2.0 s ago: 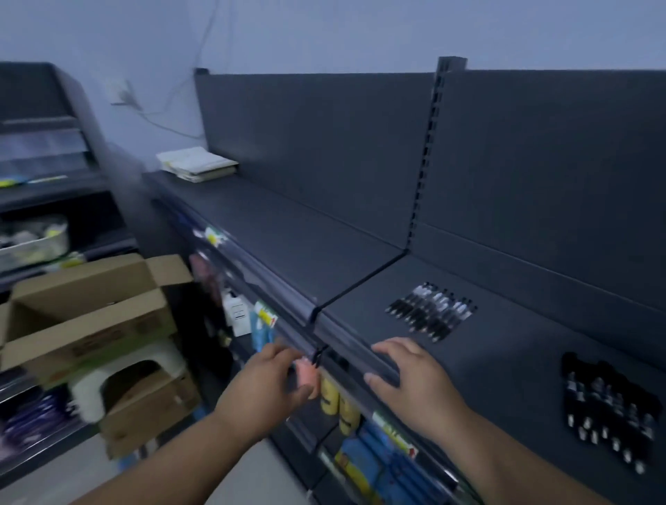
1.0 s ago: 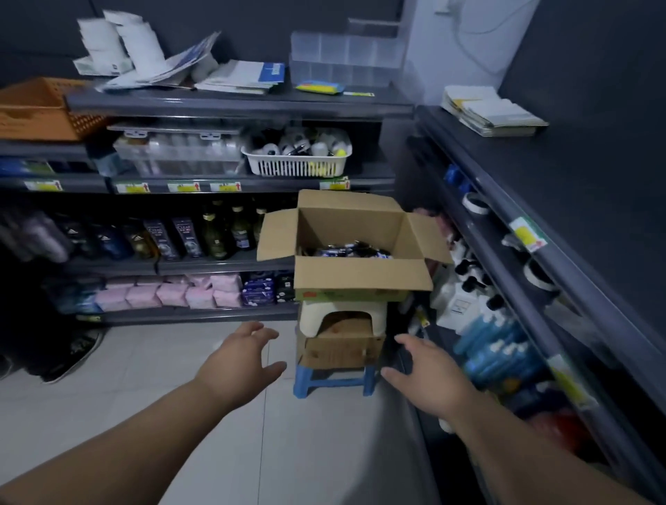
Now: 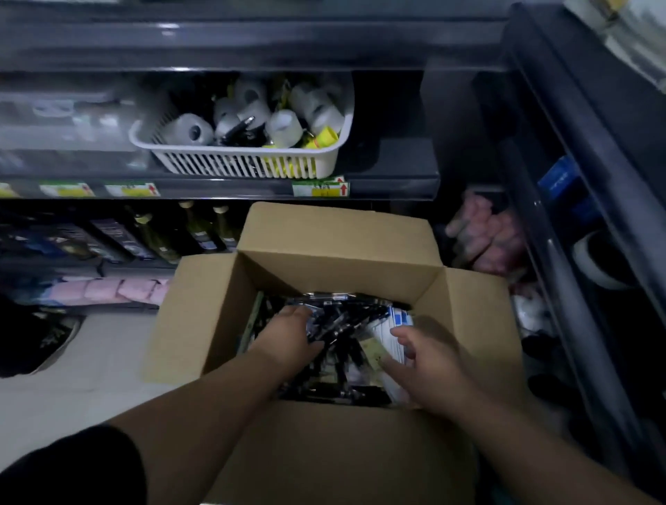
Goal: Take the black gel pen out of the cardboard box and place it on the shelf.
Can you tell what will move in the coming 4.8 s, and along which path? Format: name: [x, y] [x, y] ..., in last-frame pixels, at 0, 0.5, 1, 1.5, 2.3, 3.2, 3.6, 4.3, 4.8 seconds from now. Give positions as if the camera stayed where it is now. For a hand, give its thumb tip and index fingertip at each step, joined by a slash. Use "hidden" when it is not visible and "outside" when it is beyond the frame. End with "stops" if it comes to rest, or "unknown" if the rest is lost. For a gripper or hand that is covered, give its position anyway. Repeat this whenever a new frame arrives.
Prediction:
bunch of clear-barrel gel pens: hidden hidden [337, 323] [332, 336] [350, 350] hidden hidden hidden hidden
left hand: [325, 340]/[308, 306] [332, 339]/[320, 317] [292, 334]/[292, 335] [295, 331]/[293, 330] [302, 333]/[301, 336] unknown
right hand: [379, 357]/[386, 326] [362, 337]/[368, 317] [317, 335]/[341, 325] [314, 357]/[338, 343] [355, 358]/[348, 369] unknown

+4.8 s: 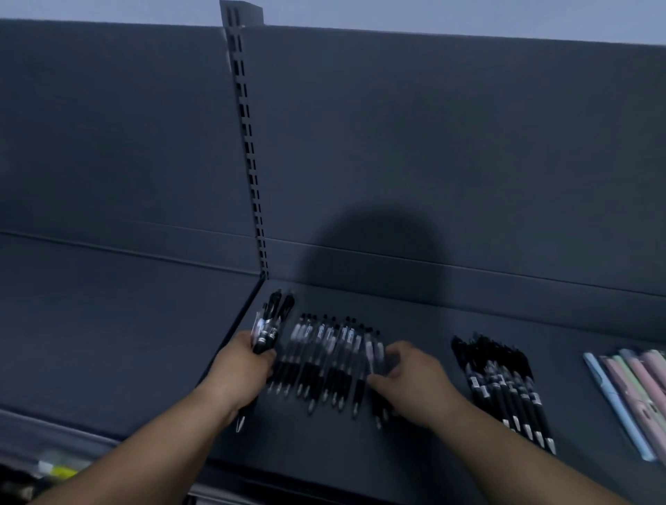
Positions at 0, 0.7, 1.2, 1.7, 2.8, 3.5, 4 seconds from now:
bunch of black gel pens: [267, 331] [268, 328] [280, 319] [329, 313] [480, 358] [542, 394] [582, 418]
bunch of clear-barrel gel pens: [375, 370] [359, 364] [339, 355] hidden hidden hidden hidden
left hand: [271, 347]/[273, 346] [269, 343]/[270, 336] [279, 333]/[279, 325] [327, 332]/[337, 324] [498, 368]/[498, 374] [563, 410]/[565, 398] [582, 415]/[600, 419]
right hand: [369, 374]/[383, 356] [333, 420]/[363, 341] [304, 397]/[339, 325] [344, 307]/[340, 320] [576, 361]/[579, 376] [558, 383]/[557, 399] [575, 397]/[576, 405]

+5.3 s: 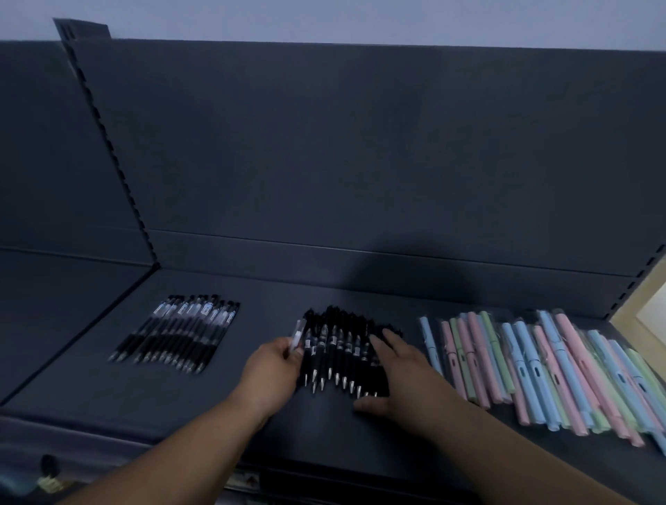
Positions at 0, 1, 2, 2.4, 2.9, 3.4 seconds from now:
left hand: [300, 344]/[308, 351] [141, 325]/[140, 302] [50, 421]/[32, 376] outside unknown
right hand: [350, 399]/[370, 329] [165, 372]/[205, 308] [105, 400]/[114, 352] outside outside outside

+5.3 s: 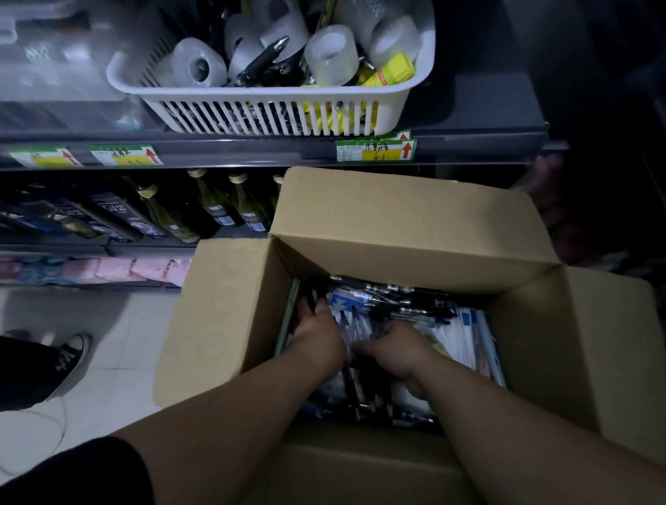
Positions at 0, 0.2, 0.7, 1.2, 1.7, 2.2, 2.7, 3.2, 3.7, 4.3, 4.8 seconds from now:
bunch of black gel pens: hidden hidden [332, 358] [330, 356] [381, 331] [417, 341] hidden hidden hidden hidden hidden
bunch of clear-barrel gel pens: [359, 344] [353, 342] [357, 347] [401, 343] [459, 348] [559, 448] hidden hidden hidden hidden hidden
left hand: [335, 334]/[319, 298] [337, 336]/[325, 306] [347, 335]/[331, 312] [334, 330]/[328, 304] [383, 362]/[385, 292] [423, 353]/[423, 289] unknown
right hand: [349, 343]/[370, 339] [345, 346]/[360, 348] [345, 352]/[348, 345] [388, 356]/[388, 355] [446, 363]/[435, 341] [516, 431]/[512, 414] unknown

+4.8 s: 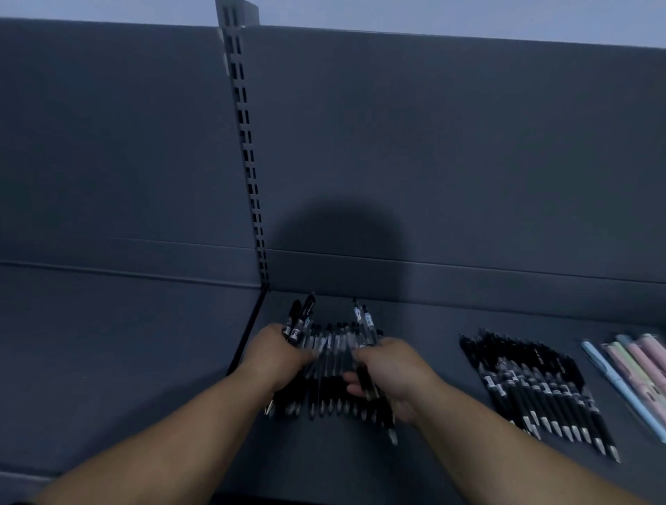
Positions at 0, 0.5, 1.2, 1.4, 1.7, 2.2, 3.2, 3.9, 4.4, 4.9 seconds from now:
bunch of black gel pens: [297, 328] [299, 330] [302, 331] [293, 331] [272, 334] [283, 335] [402, 337] [357, 345] [418, 339] [515, 362]
bunch of clear-barrel gel pens: [369, 354] [372, 352] [361, 371] [358, 374] [348, 374] hidden hidden hidden hidden hidden
left hand: [321, 348]/[303, 337] [317, 352]/[302, 337] [316, 355]/[303, 336] [305, 352]/[290, 327] [285, 352]/[270, 330] [292, 352]/[282, 335] [408, 353]/[412, 351] [369, 350]/[355, 334] [426, 344]/[425, 347] [515, 371]/[528, 364]
right hand: [353, 354]/[351, 355] [357, 347]/[351, 346] [351, 365]/[364, 364] [362, 350]/[366, 357] [322, 390]/[355, 352] [300, 435]/[331, 335] [416, 344]/[414, 353] [392, 390]/[398, 362] [444, 321]/[430, 342] [574, 355]/[565, 366]

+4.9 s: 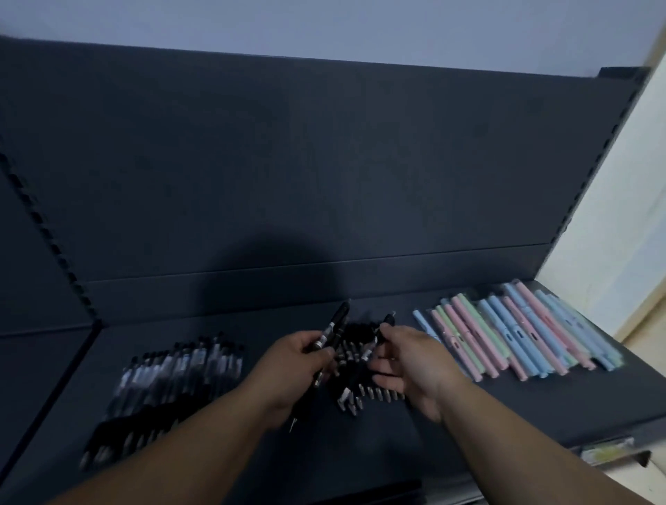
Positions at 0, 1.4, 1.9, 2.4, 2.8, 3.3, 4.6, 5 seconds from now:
bunch of black gel pens: [327, 344] [374, 361] hidden hidden hidden hidden hidden hidden
left hand: [331, 352]/[343, 343] [368, 369]/[343, 334] [394, 379]/[337, 337] [398, 375]/[354, 334] [336, 409]/[311, 371] unknown
right hand: [378, 325]/[372, 337] [391, 409]/[382, 330] [383, 416]/[374, 336] [379, 385]/[370, 338] [365, 394]/[354, 357] outside unknown

